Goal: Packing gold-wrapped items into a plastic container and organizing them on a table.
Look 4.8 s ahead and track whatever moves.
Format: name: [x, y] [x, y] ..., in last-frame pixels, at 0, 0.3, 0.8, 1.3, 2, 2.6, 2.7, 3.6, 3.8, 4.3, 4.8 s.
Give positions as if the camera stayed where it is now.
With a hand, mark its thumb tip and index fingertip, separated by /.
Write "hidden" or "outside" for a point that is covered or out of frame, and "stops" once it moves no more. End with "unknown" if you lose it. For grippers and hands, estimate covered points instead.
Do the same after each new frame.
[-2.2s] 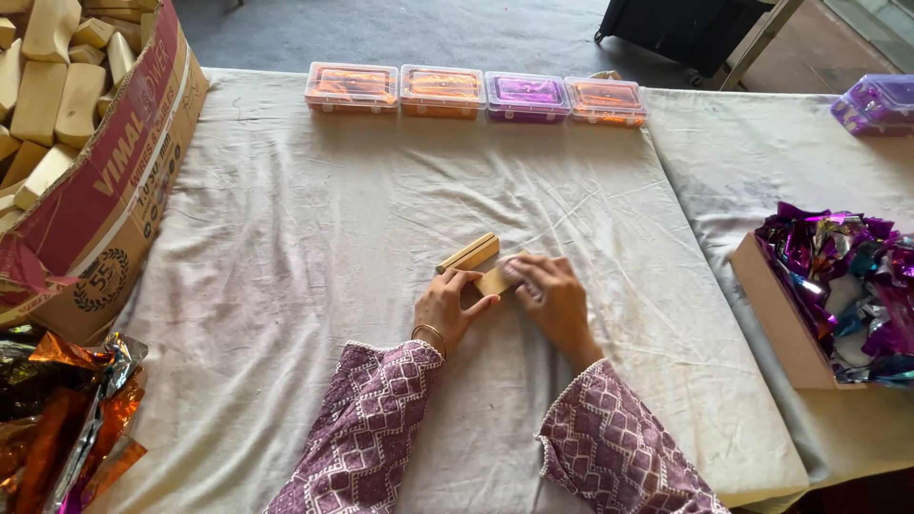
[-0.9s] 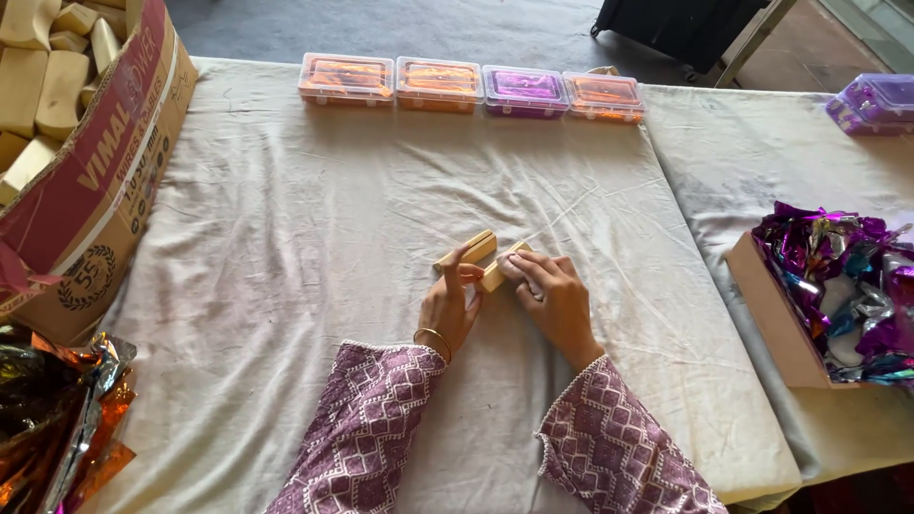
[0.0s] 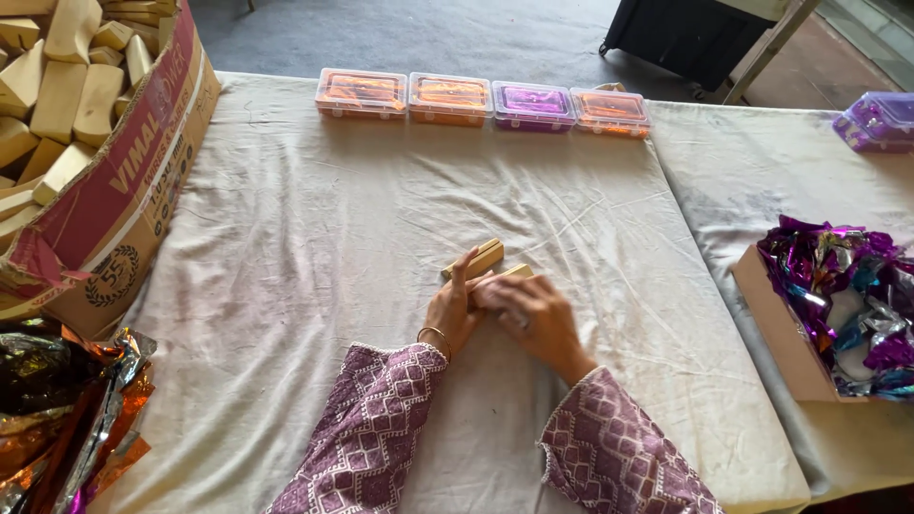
small white cloth: [496, 297] [509, 300] [515, 295] [517, 294] [543, 274] [516, 293] [493, 300] [496, 303] [521, 279] [532, 273] [526, 278]
left hand: [478, 296]/[472, 246] [484, 306]/[471, 247] [484, 306]/[474, 247] [486, 305]/[477, 248] [490, 302]/[487, 268] [493, 306]/[478, 257] [489, 305]/[477, 258] [489, 309]/[478, 256] [490, 309]/[477, 255] [493, 310]/[480, 256] [492, 308]/[486, 274]
right hand: [501, 313]/[494, 288] [505, 307]/[497, 284] [515, 301]/[508, 279] [516, 303]/[509, 276] [540, 281]/[543, 248] [516, 297]/[509, 272] [494, 315]/[481, 286] [497, 318]/[485, 293] [521, 288]/[514, 265] [532, 281]/[525, 257] [525, 289]/[519, 265]

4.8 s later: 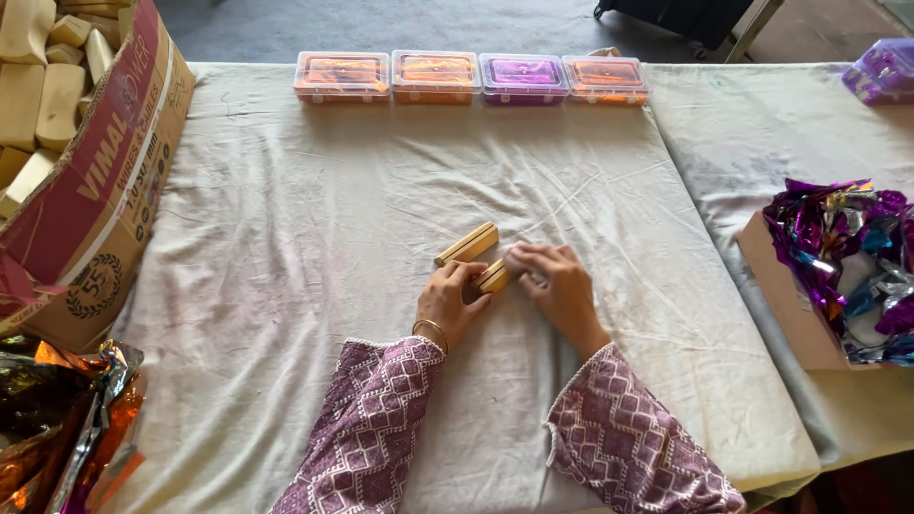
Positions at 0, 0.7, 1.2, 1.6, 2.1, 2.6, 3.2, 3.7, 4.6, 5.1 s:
small white cloth: [521, 264] [513, 276] [526, 265] [527, 263] [524, 263] [528, 259] [513, 276] [487, 288] [516, 272] [537, 259]
left hand: [488, 297]/[481, 262] [488, 292]/[480, 269] [483, 284]/[473, 260] [480, 286]/[461, 251] [481, 287]/[463, 246] [482, 291]/[459, 231] [487, 281]/[479, 260] [487, 295]/[477, 244] [490, 293]/[475, 255] [485, 283]/[472, 270]
right hand: [521, 275]/[514, 251] [517, 287]/[503, 263] [524, 272]/[519, 246] [527, 270]/[518, 242] [522, 271]/[516, 242] [528, 267]/[523, 243] [516, 282]/[508, 260] [487, 304]/[478, 279] [517, 281]/[508, 257] [536, 263]/[529, 241]

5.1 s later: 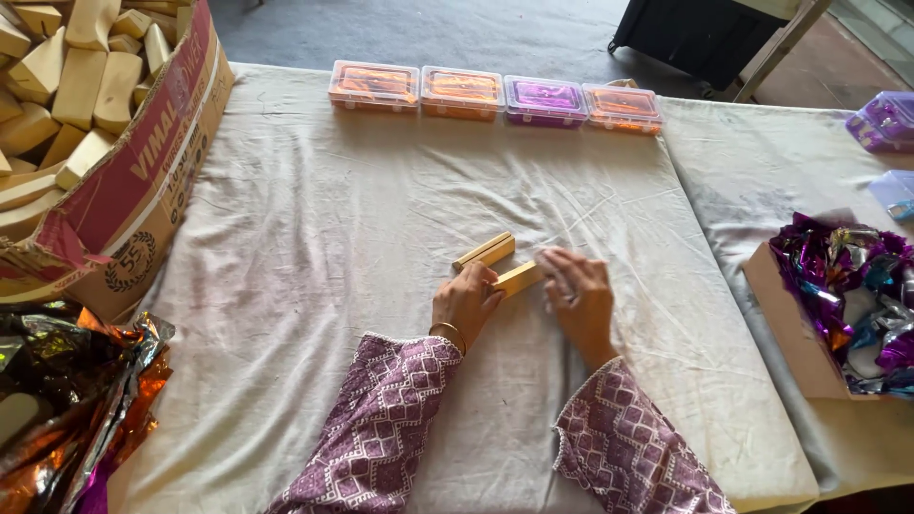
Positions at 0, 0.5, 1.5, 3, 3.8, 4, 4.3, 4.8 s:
grooved wooden block: [517, 278] [521, 279] [519, 277] [527, 281] [554, 253] [572, 254] [564, 260] [572, 261]
grooved wooden block: [484, 253] [484, 253] [484, 253] [484, 253] [484, 253] [488, 256] [519, 280] [522, 284]
small white cloth: [556, 271] [540, 284] [549, 270] [554, 279] [581, 266] [596, 264] [581, 263] [556, 272]
left hand: [503, 292]/[491, 278] [500, 293]/[493, 248] [504, 298]/[488, 245] [511, 306]/[499, 283] [499, 280]/[480, 241] [477, 284]/[443, 231] [493, 297]/[480, 249] [505, 305]/[490, 254]
right hand: [554, 275]/[549, 254] [539, 290]/[532, 268] [549, 280]/[544, 251] [553, 282]/[548, 262] [563, 269]/[581, 246] [576, 274]/[598, 247] [574, 262]/[594, 249] [554, 275]/[553, 256]

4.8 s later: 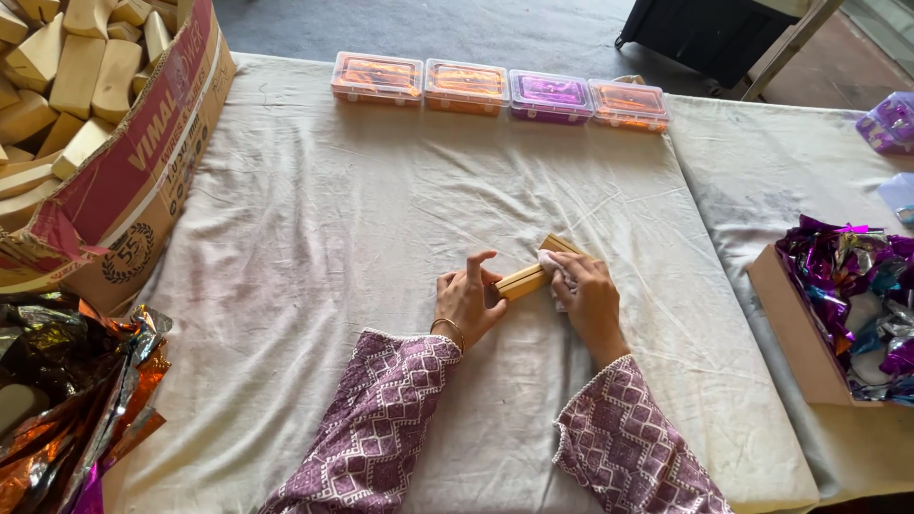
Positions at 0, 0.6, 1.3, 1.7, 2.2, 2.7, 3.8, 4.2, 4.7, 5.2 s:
small white cloth: [557, 270] [547, 283] [512, 299] [535, 291] [533, 291] [540, 279] [540, 282] [552, 280] [514, 293] [512, 295]
left hand: [505, 302]/[492, 250] [504, 306]/[493, 253] [504, 307]/[495, 250] [507, 303]/[495, 252] [504, 306]/[498, 260] [504, 303]/[502, 275] [505, 304]/[500, 282] [505, 294]/[504, 267] [505, 301]/[495, 251] [502, 298]/[494, 250]
right hand: [555, 273]/[555, 254] [543, 290]/[542, 269] [506, 313]/[499, 291] [532, 297]/[528, 278] [529, 299]/[527, 281] [538, 289]/[535, 268] [536, 292]/[533, 270] [547, 286]/[548, 261] [512, 309]/[501, 281] [509, 309]/[499, 286]

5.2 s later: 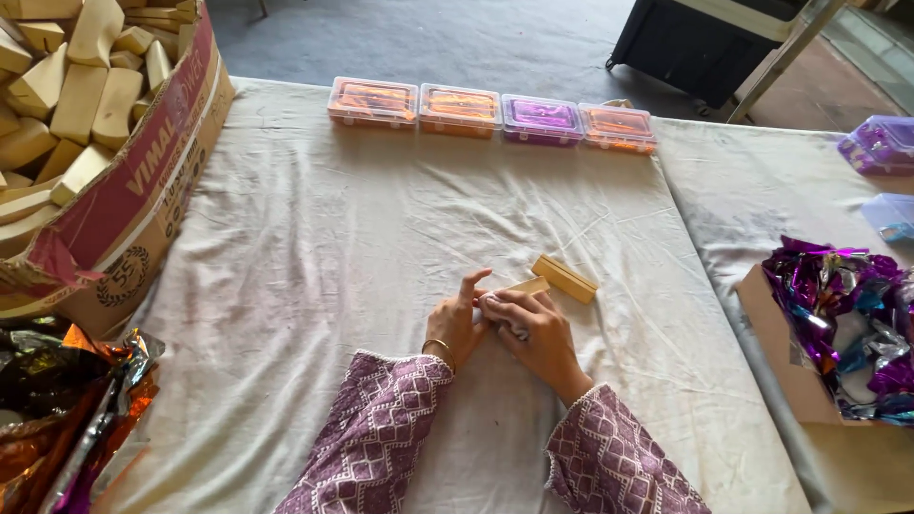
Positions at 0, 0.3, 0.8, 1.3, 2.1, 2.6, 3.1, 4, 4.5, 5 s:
small white cloth: [501, 313] [541, 297] [539, 297] [536, 298] [514, 309] [513, 310] [506, 312] stops
right hand: [498, 327]/[488, 303] [540, 302]/[537, 280] [534, 306]/[535, 285] [532, 310]/[530, 285] [510, 318]/[507, 296] [512, 321]/[506, 295] [501, 323]/[494, 300] [505, 327]/[497, 302] [504, 324]/[500, 298] [498, 327]/[490, 301]

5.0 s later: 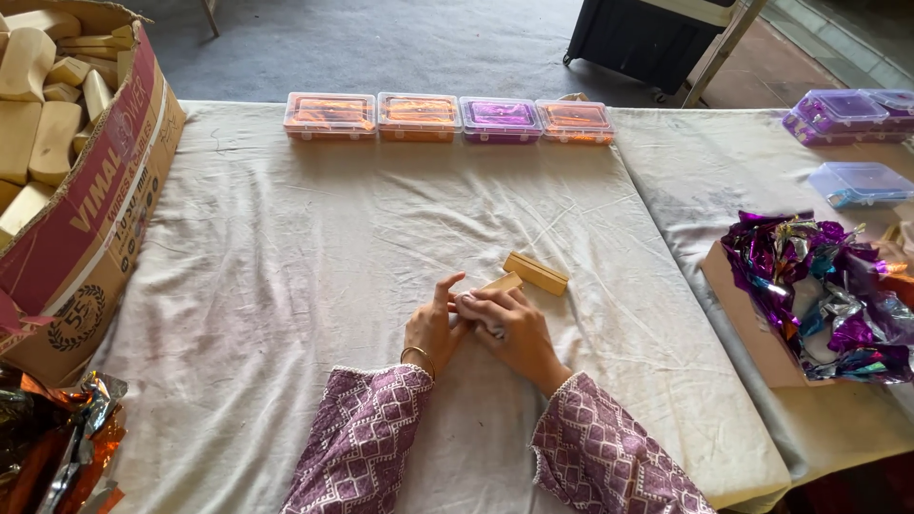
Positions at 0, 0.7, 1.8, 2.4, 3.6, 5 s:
small white cloth: [478, 311] [515, 284] [483, 307] [487, 306] [511, 290] [510, 287]
left hand: [469, 319]/[457, 272] [473, 320]/[460, 273] [477, 318]/[462, 271] [476, 317]/[462, 271] [484, 319]/[481, 302] [487, 332]/[472, 289]
right hand: [473, 327]/[462, 301] [515, 295]/[510, 273] [477, 320]/[473, 297] [484, 319]/[477, 292] [508, 292]/[503, 277] [510, 293]/[505, 277]

